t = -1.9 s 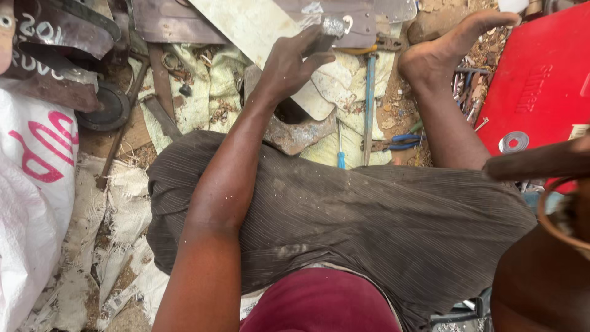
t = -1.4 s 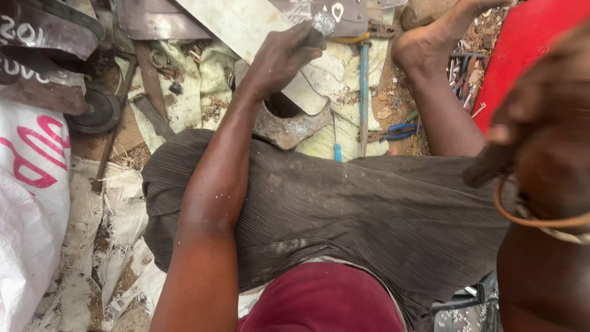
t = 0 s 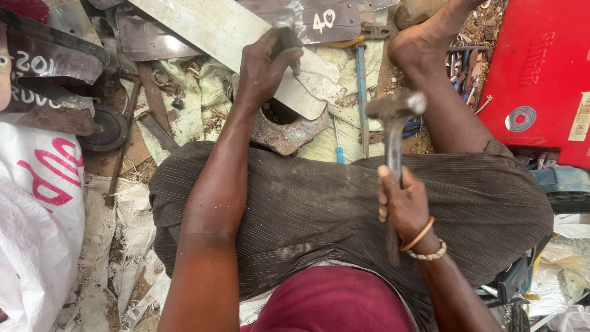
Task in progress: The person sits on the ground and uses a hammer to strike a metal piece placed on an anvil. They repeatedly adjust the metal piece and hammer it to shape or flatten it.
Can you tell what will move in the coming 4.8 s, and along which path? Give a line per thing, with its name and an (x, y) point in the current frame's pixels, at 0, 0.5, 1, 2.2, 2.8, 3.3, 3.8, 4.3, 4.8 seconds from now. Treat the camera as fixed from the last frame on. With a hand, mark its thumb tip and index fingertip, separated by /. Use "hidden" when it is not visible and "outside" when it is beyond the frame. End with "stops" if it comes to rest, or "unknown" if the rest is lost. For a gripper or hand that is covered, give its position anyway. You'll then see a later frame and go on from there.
steel hammer: (394, 157) (380, 68) (369, 166) (369, 171) (379, 189) stops
steel punch: (289, 41) (295, 28) (285, 54) (272, 105) (267, 97) (265, 98) (257, 107) (255, 112) (261, 100)
left hand: (302, 51)/(299, 40) (313, 53)/(305, 33) (275, 29)/(289, 37) (276, 95)/(272, 94) (269, 93)/(264, 90) (268, 94)/(263, 92) (257, 99)/(253, 96) (267, 114)/(262, 111) (256, 85)/(259, 87)
right hand: (385, 173)/(385, 186) (369, 104)/(373, 118) (365, 167)/(361, 179) (359, 176)/(365, 176) (301, 149)/(302, 145) (305, 145)/(308, 146) (334, 154)/(327, 148) (344, 195)/(341, 181) (414, 255)/(413, 241)

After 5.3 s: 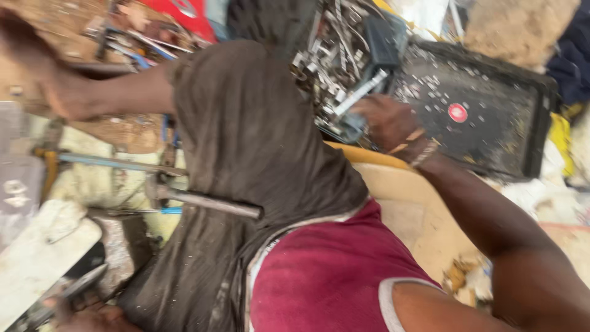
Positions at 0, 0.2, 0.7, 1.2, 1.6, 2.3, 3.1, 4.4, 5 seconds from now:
steel hammer: (203, 200) (203, 200) (203, 200) (203, 200) (203, 200) (203, 200) (203, 200) (30, 224) (84, 217)
steel punch: (72, 291) (79, 257) outside outside outside outside outside outside outside
long white fan blade: (28, 267) (28, 267) (28, 267) outside outside outside outside outside outside
small white metal bracket: (55, 224) (55, 224) (55, 224) (72, 175) (20, 188) (33, 196) (8, 224) stops
left hand: (61, 257)/(72, 250) (50, 261)/(60, 257) outside outside outside outside outside outside outside
right hand: (373, 122)/(359, 113) (411, 92)/(426, 78) (129, 193)/(113, 173) (80, 166)/(77, 153) (57, 181)/(37, 160) (75, 192)/(46, 171) (177, 167)/(169, 136) (83, 216)/(66, 190) (126, 215)/(114, 186)

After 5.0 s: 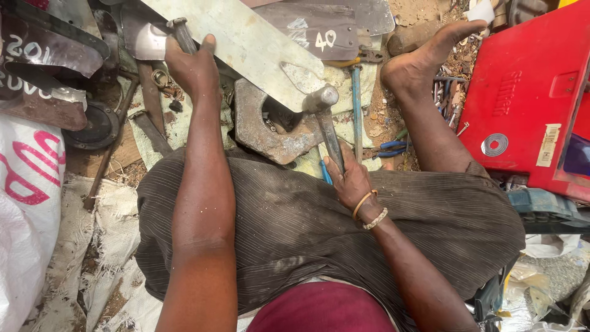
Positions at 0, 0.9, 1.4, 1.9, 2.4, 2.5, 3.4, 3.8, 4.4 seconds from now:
steel hammer: (329, 134) (334, 140) (332, 137) (443, 117) (404, 109) (477, 88) (374, 100) (357, 183) (351, 194)
steel punch: (186, 41) (312, 60) (316, 60) (323, 66) (324, 83) (329, 71) (331, 63) (285, 48) (285, 62)
left hand: (212, 41)/(179, 34) (325, 72)/(321, 43) (326, 75)/(327, 46) (326, 80)/(330, 55) (330, 85)/(335, 60) (328, 85)/(334, 61) (333, 81)/(336, 69) (292, 39)/(287, 34) (281, 35)/(282, 38)
right hand: (326, 159)/(338, 138) (328, 162)/(338, 145) (328, 164)/(335, 147) (418, 148)/(427, 133) (400, 138)/(407, 115) (448, 126)/(453, 105) (381, 132)/(391, 125) (350, 191)/(347, 192) (337, 178)/(346, 168)

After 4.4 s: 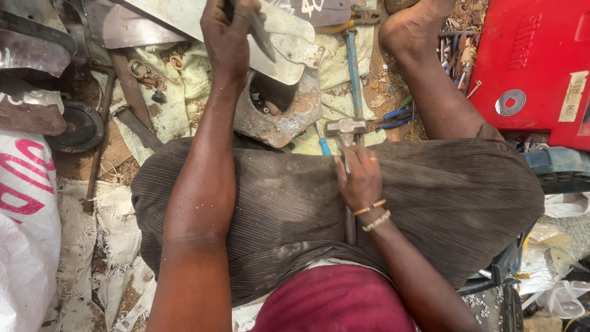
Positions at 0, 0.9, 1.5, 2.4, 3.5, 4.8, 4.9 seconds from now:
steel punch: (258, 32) (279, 36) (278, 30) (260, 19) (252, 13) (298, 8) (299, 7)
long white fan blade: (189, 11) outside outside outside outside outside outside
small white metal bracket: (297, 50) (297, 50) (297, 50) (293, 34) (297, 29) (311, 46) (312, 44)
small blue-handled screwdriver: (324, 141) (320, 85) (313, 64) hidden (334, 74) stops
left hand: (248, 0)/(251, 3) (290, 53)/(274, 39) (287, 46)/(279, 30) (274, 28)/(262, 21) (271, 17)/(266, 25) (313, 22)/outside (313, 23)/outside
right hand: (332, 155)/(341, 143) (324, 105)/(324, 85) (309, 79)/(312, 71) (306, 53)/(309, 55) (424, 146)/(435, 140) (308, 83)/(311, 63) (308, 82)/(310, 61)

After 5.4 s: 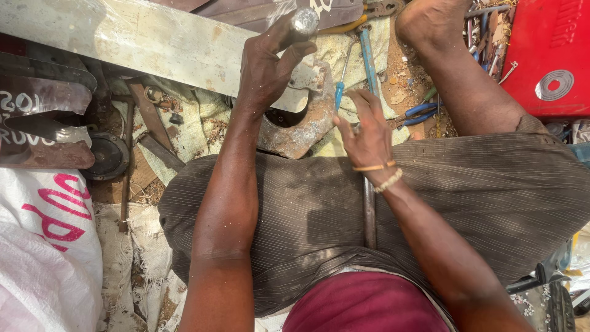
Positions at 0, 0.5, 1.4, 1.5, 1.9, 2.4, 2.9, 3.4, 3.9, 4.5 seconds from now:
steel hammer: (369, 192) (384, 173) (546, 65) (400, 40) (470, 125) (372, 182) (366, 190) stops
steel punch: (299, 31) (300, 85) (270, 62) (264, 73) (267, 77) (240, 82) (193, 50) (206, 27) (218, 28) (232, 55)
long white fan blade: (152, 39) (152, 39) (152, 39) (152, 39) (152, 39) (152, 39) (152, 39) (151, 44) (155, 44) (167, 27)
small white metal bracket: (309, 76) (309, 76) (309, 76) (309, 76) (309, 76) (309, 76) (309, 76) (274, 53) (303, 67) (365, 88)
left hand: (313, 42)/(312, 27) (317, 46)/(314, 44) (314, 43)/(312, 25) (318, 54)/(312, 28) (307, 50)/(304, 36) (251, 21)/(252, 28) (235, 12)/(231, 37) (260, 33)/(238, 30) (258, 36)/(231, 26) (294, 52)/(293, 55)
right hand: (335, 118)/(352, 90) (375, 164)/(379, 151) (410, 5)/(406, 3) (407, 51)/(405, 45) (369, 111)/(378, 93) (361, 180)/(363, 182) (337, 133)/(343, 115) (303, 72)/(313, 65) (335, 70)/(327, 81) (382, 106)/(374, 109)

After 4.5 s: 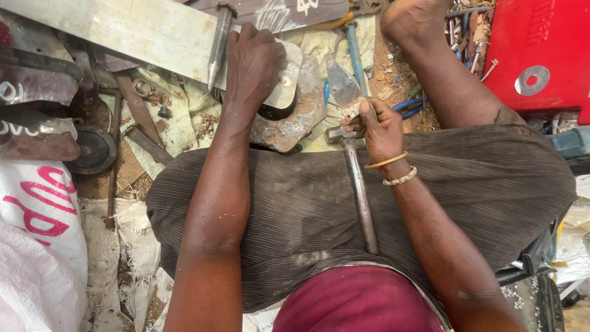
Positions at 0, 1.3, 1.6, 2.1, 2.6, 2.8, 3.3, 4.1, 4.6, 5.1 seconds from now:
long white fan blade: (152, 32) (184, 50) (190, 71) (173, 38) (170, 16) (164, 12) (164, 14) (153, 12) (158, 12) (165, 10)
small white metal bracket: (345, 88) (424, 184) hidden hidden hidden hidden hidden hidden hidden hidden
left hand: (278, 57)/(277, 60) (355, 166)/(357, 157) (276, 98)/(256, 68) (254, 85)/(280, 58) (247, 66)/(264, 53) (263, 61)/(259, 51) (248, 61)/(262, 44) (261, 65)/(259, 48) (249, 61)/(261, 44) (257, 61)/(262, 44)
right hand: (364, 106)/(357, 110) (384, 144)/(358, 153) (341, 185)/(340, 206) (353, 175)/(349, 186) (285, 61)/(285, 63) (292, 57)/(293, 58) (292, 54)/(290, 57) (300, 64)/(301, 69) (293, 59)/(299, 67) (283, 61)/(286, 59)

